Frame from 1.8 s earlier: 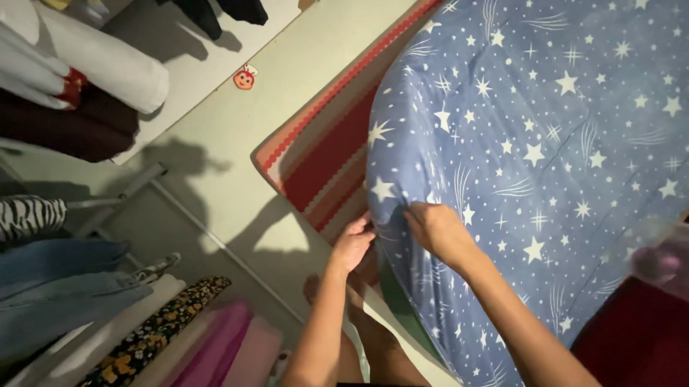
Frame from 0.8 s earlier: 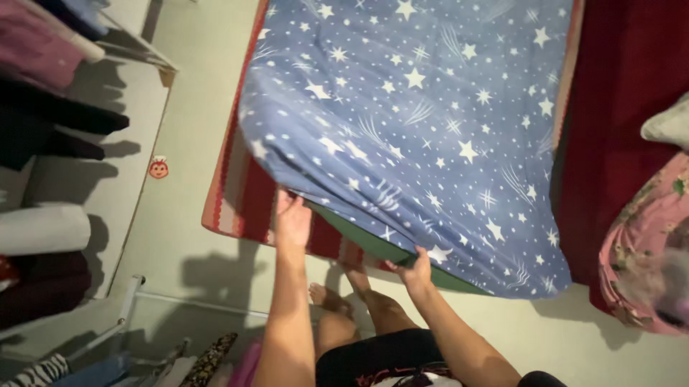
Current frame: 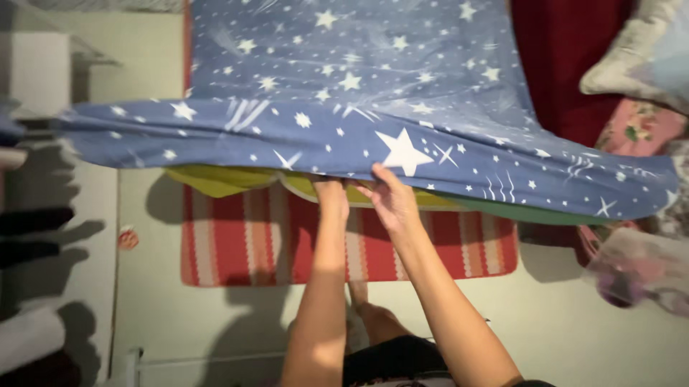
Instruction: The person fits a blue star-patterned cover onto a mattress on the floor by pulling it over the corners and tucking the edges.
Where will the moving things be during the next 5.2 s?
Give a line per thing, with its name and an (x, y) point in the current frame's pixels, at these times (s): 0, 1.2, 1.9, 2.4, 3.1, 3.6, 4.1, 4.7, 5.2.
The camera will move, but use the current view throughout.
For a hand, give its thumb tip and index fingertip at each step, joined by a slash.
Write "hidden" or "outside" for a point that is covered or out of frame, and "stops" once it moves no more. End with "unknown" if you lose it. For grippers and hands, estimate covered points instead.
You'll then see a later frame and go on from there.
mattress with blue star-patterned cover: (350, 43) (375, 49) (409, 43) (426, 42) (471, 32) (472, 31) (471, 36) (486, 42) (473, 44)
left hand: (339, 163)/(330, 154) (390, 194)/(392, 185) (421, 198)/(420, 189) (518, 206)/(524, 172) (503, 209)/(510, 172) (497, 220)/(510, 192) (563, 174)/(560, 156) (581, 219)/(592, 211) (531, 212)/(526, 180)
right hand: (383, 170)/(381, 166) (396, 198)/(396, 190) (540, 201)/(536, 193) (502, 194)/(503, 185) (616, 180)/(590, 173) (581, 223)/(577, 213) (538, 198)/(534, 193) (532, 189)/(526, 181) (538, 207)/(528, 200)

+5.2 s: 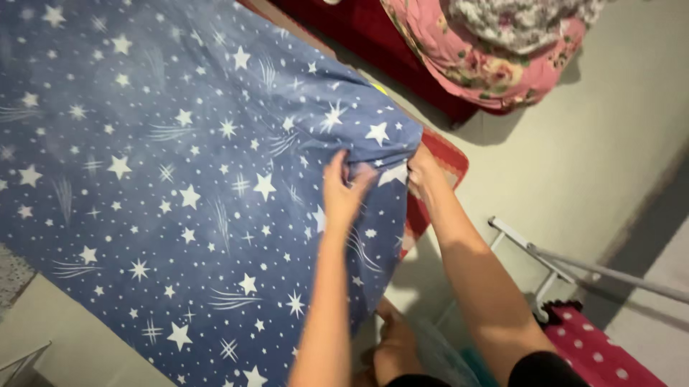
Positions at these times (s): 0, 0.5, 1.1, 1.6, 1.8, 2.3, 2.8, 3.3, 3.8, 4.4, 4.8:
mattress with blue star-patterned cover: (124, 151) (179, 126) (205, 132) (241, 135) (237, 134) (236, 131) (224, 137) (184, 143) (163, 162) stops
left hand: (372, 177)/(344, 153) (364, 111)/(362, 104) (354, 112)/(357, 105) (358, 138)/(353, 129) (370, 135)/(368, 129) (406, 134)/(404, 130) (429, 199)/(420, 194) (390, 225)/(382, 221) (318, 178)/(310, 177) (246, 93)/(239, 92) (164, 20)/(158, 21)
right hand: (394, 142)/(382, 146) (420, 153)/(402, 144) (414, 168)/(425, 149) (431, 177)/(423, 172) (438, 172)/(429, 166) (440, 171)/(430, 166) (450, 182)/(440, 174) (427, 201)/(422, 198) (341, 178)/(337, 178) (285, 102)/(285, 101) (220, 28)/(224, 30)

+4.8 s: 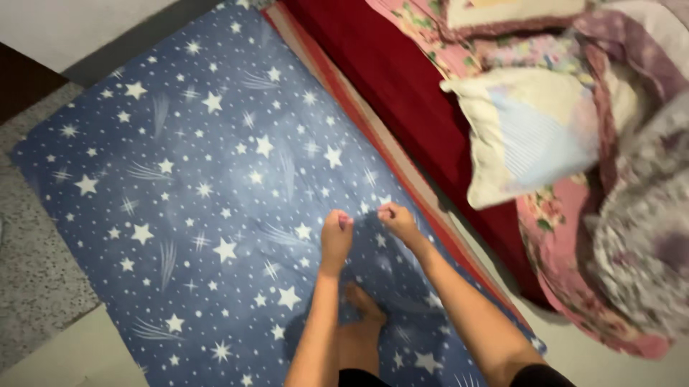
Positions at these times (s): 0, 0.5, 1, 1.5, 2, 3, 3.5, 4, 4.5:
mattress with blue star-patterned cover: (242, 226) (242, 226) (242, 226) (241, 212) (241, 218) (254, 208) (257, 215) (260, 226) (236, 221)
left hand: (351, 221)/(345, 218) (325, 190)/(320, 189) (334, 164)/(330, 164) (339, 158)/(337, 158) (383, 156)/(384, 150) (380, 128)/(376, 130) (389, 167)/(383, 165) (393, 166)/(382, 159) (376, 160)/(373, 158)
right hand: (379, 214)/(378, 211) (381, 200)/(381, 197) (377, 155)/(384, 156) (375, 148)/(375, 155) (376, 154)/(371, 161) (400, 138)/(396, 138) (400, 154)/(400, 159) (392, 171)/(391, 179) (383, 155)/(380, 163)

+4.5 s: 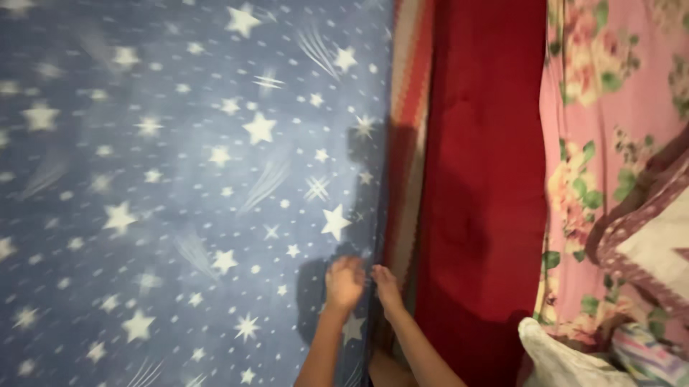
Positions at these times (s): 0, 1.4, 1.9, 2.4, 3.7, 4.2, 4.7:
left hand: (363, 275)/(363, 265) outside outside unknown
right hand: (378, 265)/(371, 266) outside outside outside outside outside outside

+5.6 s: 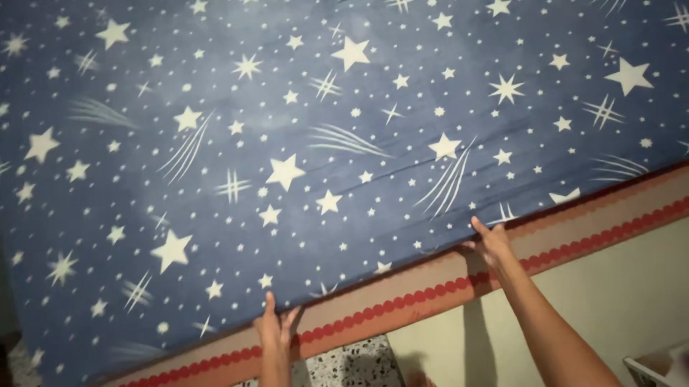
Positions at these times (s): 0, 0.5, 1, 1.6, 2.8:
mattress with blue star-patterned cover: (339, 91) (349, 81) stops
left hand: (269, 296)/(272, 295) (304, 317)/(299, 303) unknown
right hand: (474, 220)/(481, 209) (456, 245)/(485, 220) unknown

